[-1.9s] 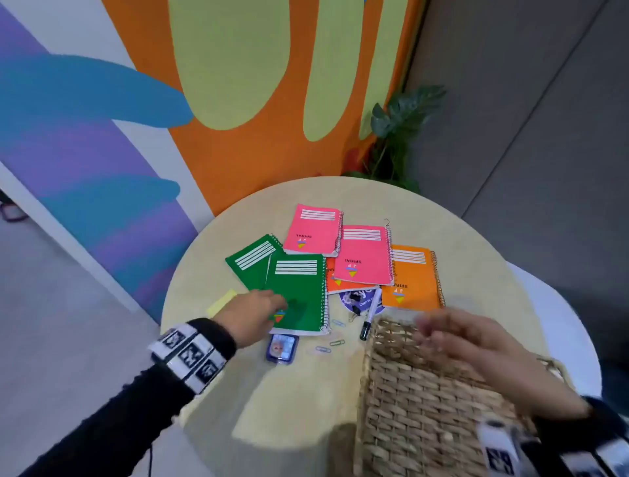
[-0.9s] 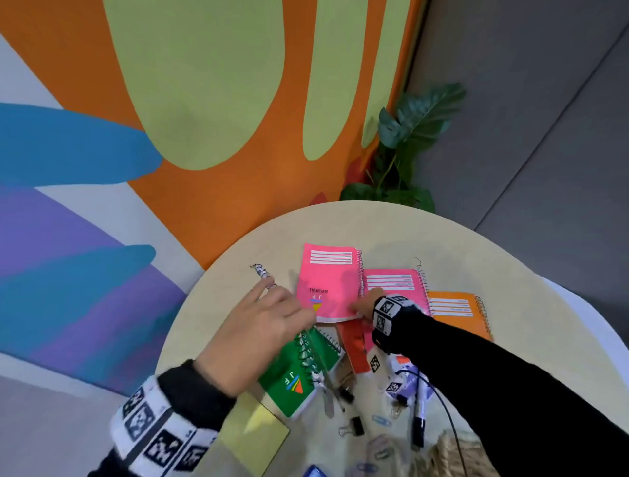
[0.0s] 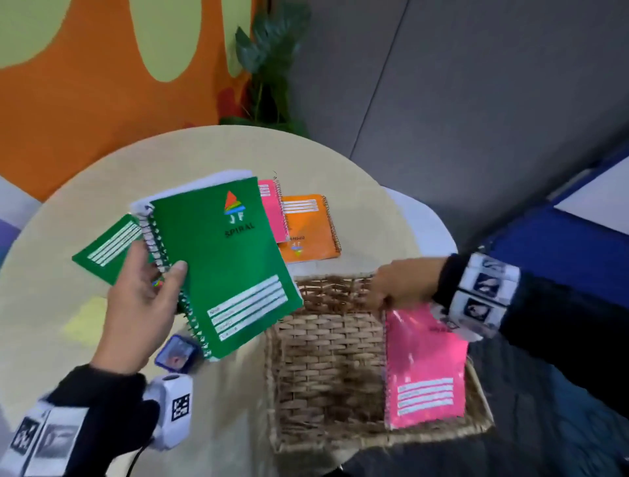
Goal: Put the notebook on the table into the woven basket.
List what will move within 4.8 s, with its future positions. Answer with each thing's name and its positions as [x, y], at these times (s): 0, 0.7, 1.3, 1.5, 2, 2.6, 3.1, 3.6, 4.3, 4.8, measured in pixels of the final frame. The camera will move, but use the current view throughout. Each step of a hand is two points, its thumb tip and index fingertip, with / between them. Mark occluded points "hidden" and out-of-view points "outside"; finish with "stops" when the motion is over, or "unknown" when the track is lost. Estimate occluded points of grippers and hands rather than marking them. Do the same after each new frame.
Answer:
green spiral notebook: [224, 264] [351, 314] [396, 366] [391, 357] [353, 311] [353, 311] [353, 311] [353, 311] [353, 311] hidden
pink spiral notebook: [425, 364] [413, 386] [413, 386] hidden hidden hidden hidden hidden hidden hidden
green spiral notebook: [110, 252] [110, 252] [135, 250] [134, 252] [135, 257] [123, 209] [153, 250] [236, 278] [355, 289] [409, 373]
pink spiral notebook: [272, 208] [272, 208] [272, 208] [272, 208] [272, 208] [252, 214] [353, 208] [411, 378] [370, 305] [370, 305]
left hand: [186, 260]/[184, 240] [319, 290]/[302, 252] [176, 274]/[180, 252] [158, 260]/[179, 230] [159, 264]/[183, 226] [85, 195]/[103, 188] [117, 240]/[119, 223] [205, 258]/[213, 239] [326, 260]/[340, 228] [267, 265]/[269, 252]
right hand: [391, 305]/[374, 319] [375, 293]/[362, 263] [402, 369]/[418, 354] [415, 350]/[421, 336] [278, 185]/[286, 181] [260, 218]/[267, 219] [375, 164]/[347, 156] [359, 329]/[360, 324] [400, 290]/[377, 242] [422, 357]/[413, 342]

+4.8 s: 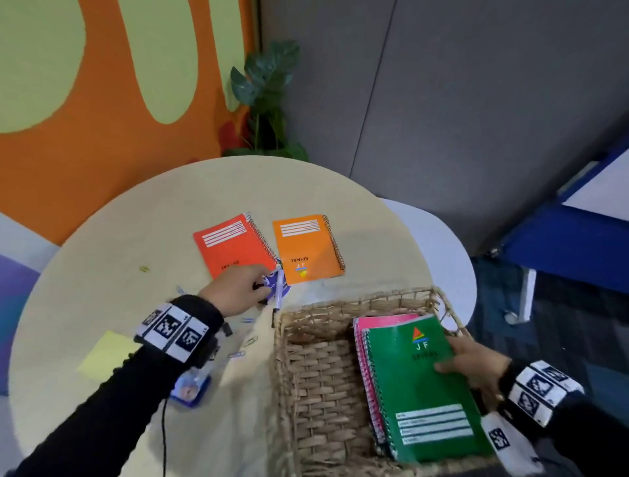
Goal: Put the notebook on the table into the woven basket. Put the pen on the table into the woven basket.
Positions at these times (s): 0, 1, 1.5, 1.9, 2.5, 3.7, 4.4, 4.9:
green spiral notebook: [425, 388] [408, 374] [408, 374] [408, 374] [408, 374] [408, 374] hidden hidden
orange spiral notebook: [308, 248] [305, 249] [302, 250] [309, 208] [434, 347] hidden hidden hidden
red-orange spiral notebook: [234, 248] [237, 251] [227, 248] [176, 180] [163, 335] [417, 370] [411, 370] [411, 370]
tan wooden pen: [210, 297] [210, 297] [210, 297] [210, 297] [210, 297] [210, 297] [210, 297] [228, 287]
left hand: [269, 288]/[271, 276] [246, 235]/[262, 228] [230, 218]/[240, 221] [140, 169]/[156, 169] [119, 344]/[108, 333] [250, 333]/[253, 335] [180, 324]/[185, 321] [209, 289]/[214, 281]
right hand: [434, 370]/[424, 355] [309, 234]/[338, 216] [304, 249]/[340, 225] [319, 199]/[318, 196] [392, 344]/[396, 349] [438, 363]/[419, 339] [328, 268]/[331, 273] [267, 262]/[272, 261]

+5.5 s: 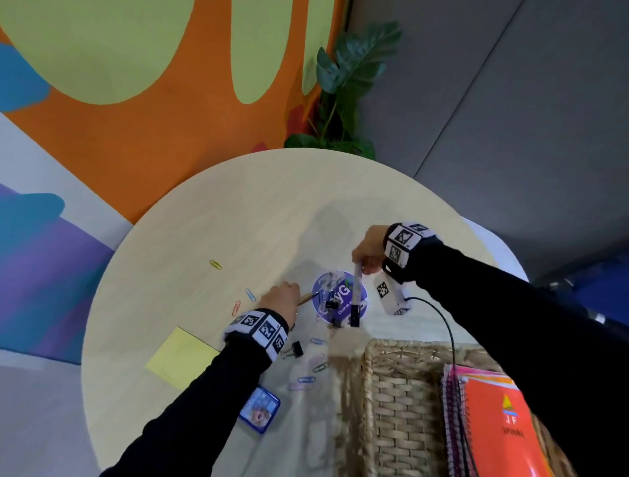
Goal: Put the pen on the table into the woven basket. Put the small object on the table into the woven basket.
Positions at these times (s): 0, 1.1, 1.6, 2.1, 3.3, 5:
white marker with black cap: [356, 293] [420, 439] stops
tan wooden pen: [305, 298] [412, 412] [409, 433] [407, 453] stops
small blue picture box: [259, 408] [259, 408] [259, 408] [259, 408] [246, 395] hidden
left hand: [290, 307]/[290, 296] [438, 430]/[428, 401] [440, 441]/[457, 452] [454, 418]/[450, 423] [258, 414]/[242, 379] [441, 425]/[439, 392]
right hand: [358, 264]/[365, 273] [423, 403]/[423, 389] [512, 387]/[541, 421] [515, 391]/[514, 398] [288, 335]/[287, 330] [477, 474]/[483, 466]

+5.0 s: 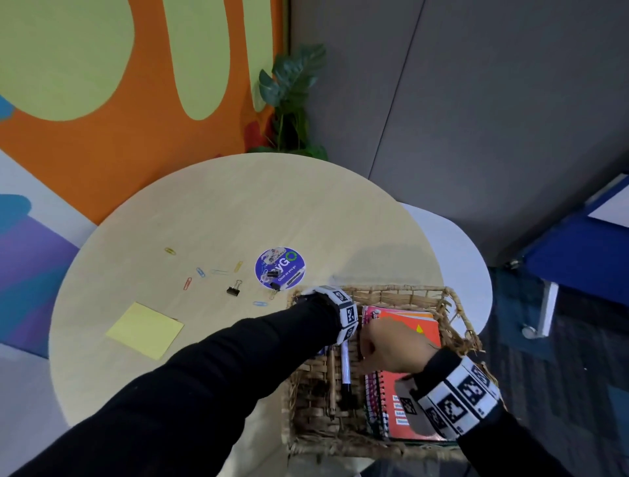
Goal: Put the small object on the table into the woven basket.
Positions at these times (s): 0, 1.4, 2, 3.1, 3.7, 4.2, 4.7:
yellow sticky note pad: [144, 330] [144, 330] [144, 330] [144, 330] [144, 330] [144, 330] [161, 336]
left hand: [336, 333]/[344, 316] [231, 288]/[226, 282] [229, 288]/[227, 286] [302, 355]/[290, 347] unknown
right hand: [364, 364]/[370, 360] [257, 268]/[266, 260] [260, 255]/[268, 256] [309, 373]/[307, 354] [387, 325]/[389, 323] [369, 295]/[368, 295] [205, 245]/[205, 252]

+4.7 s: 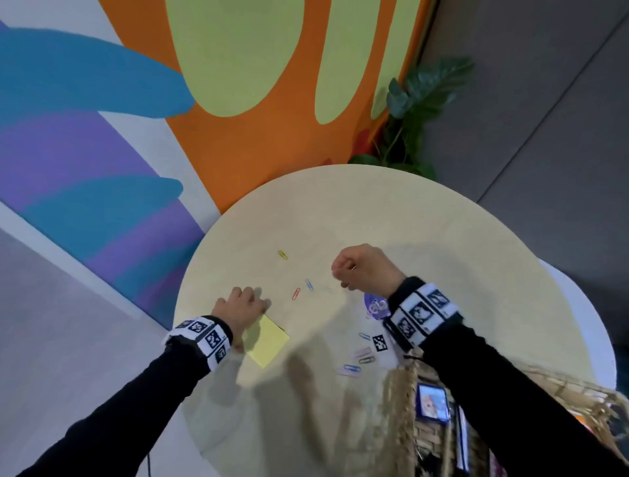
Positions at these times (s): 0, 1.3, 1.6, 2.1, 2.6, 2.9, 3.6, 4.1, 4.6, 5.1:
yellow sticky note pad: [263, 339] [335, 328] [449, 360] hidden hidden hidden [424, 396] stops
yellow paper clip: [283, 255] [394, 256] hidden hidden hidden hidden hidden hidden hidden hidden
red paper clip: [296, 293] [296, 293] [296, 293] [296, 293] [296, 293] [296, 293] [296, 293] [293, 293] [353, 271] hidden
left hand: [242, 351]/[265, 303] [322, 316]/[321, 320] [443, 359]/[453, 314] [443, 416]/[442, 416] [435, 423]/[432, 395] [427, 419]/[424, 398] [280, 324]/[281, 315] [243, 325]/[246, 314] [248, 325]/[253, 323] [376, 340]/[370, 334]
right hand: [340, 271]/[338, 277] [388, 247]/[387, 248] [505, 361]/[501, 360] [465, 432]/[459, 432] [436, 434]/[446, 447] [424, 431]/[433, 436] [336, 267]/[334, 271] [298, 290]/[299, 290] [360, 274]/[361, 274] [445, 425]/[441, 426]

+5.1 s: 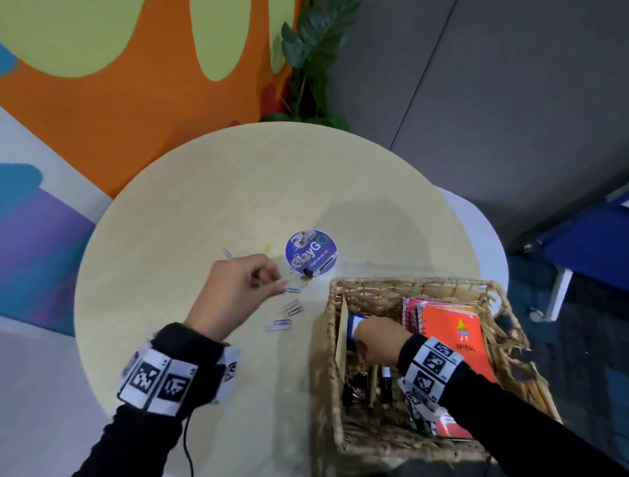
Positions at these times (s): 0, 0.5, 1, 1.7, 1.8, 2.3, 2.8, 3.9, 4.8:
white paper clip: [249, 255] [249, 255] [249, 255] hidden hidden hidden [350, 271] hidden hidden
left hand: [287, 290]/[279, 286] [378, 346]/[369, 356] [394, 333]/[381, 339] [212, 277]/[219, 273] [209, 266]/[215, 263] [227, 254]/[230, 247] [222, 254]/[224, 256] [381, 349]/[378, 354] [289, 274]/[287, 272]
right hand: [369, 348]/[367, 350] [406, 336]/[403, 333] [441, 333]/[442, 333] [255, 241]/[255, 241] [251, 247]/[253, 245] [250, 251]/[256, 249] [344, 277]/[353, 279] [425, 330]/[434, 337] [324, 207]/[321, 217]

